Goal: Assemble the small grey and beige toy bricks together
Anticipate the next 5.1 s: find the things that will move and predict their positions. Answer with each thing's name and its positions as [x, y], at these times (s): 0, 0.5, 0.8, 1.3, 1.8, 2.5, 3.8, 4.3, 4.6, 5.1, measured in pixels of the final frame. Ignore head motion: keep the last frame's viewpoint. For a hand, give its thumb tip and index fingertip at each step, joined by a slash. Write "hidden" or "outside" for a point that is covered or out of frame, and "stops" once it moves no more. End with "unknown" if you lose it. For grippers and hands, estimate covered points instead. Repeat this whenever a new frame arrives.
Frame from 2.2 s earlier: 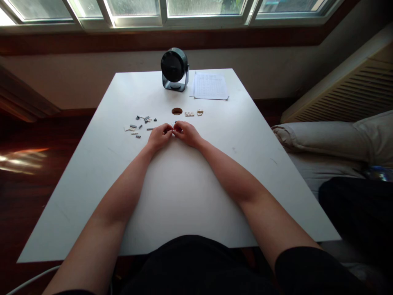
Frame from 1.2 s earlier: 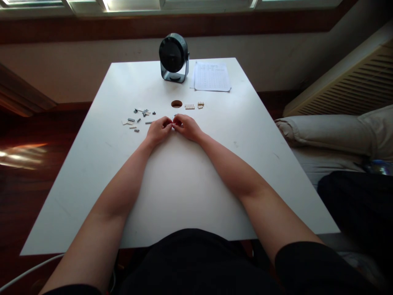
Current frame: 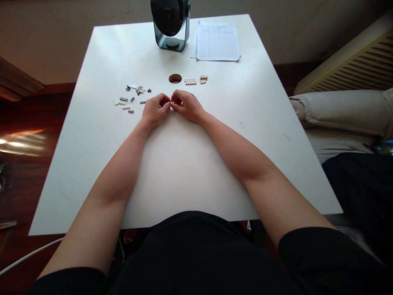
left hand: [169, 105]/[170, 104] [168, 105]/[169, 102] [169, 106]/[169, 104] [169, 105]/[169, 103] [170, 104]/[169, 104] [171, 104]/[170, 104] [173, 103]/[171, 105] [173, 101]/[170, 104] [174, 102]/[171, 104] [176, 102]/[171, 106]

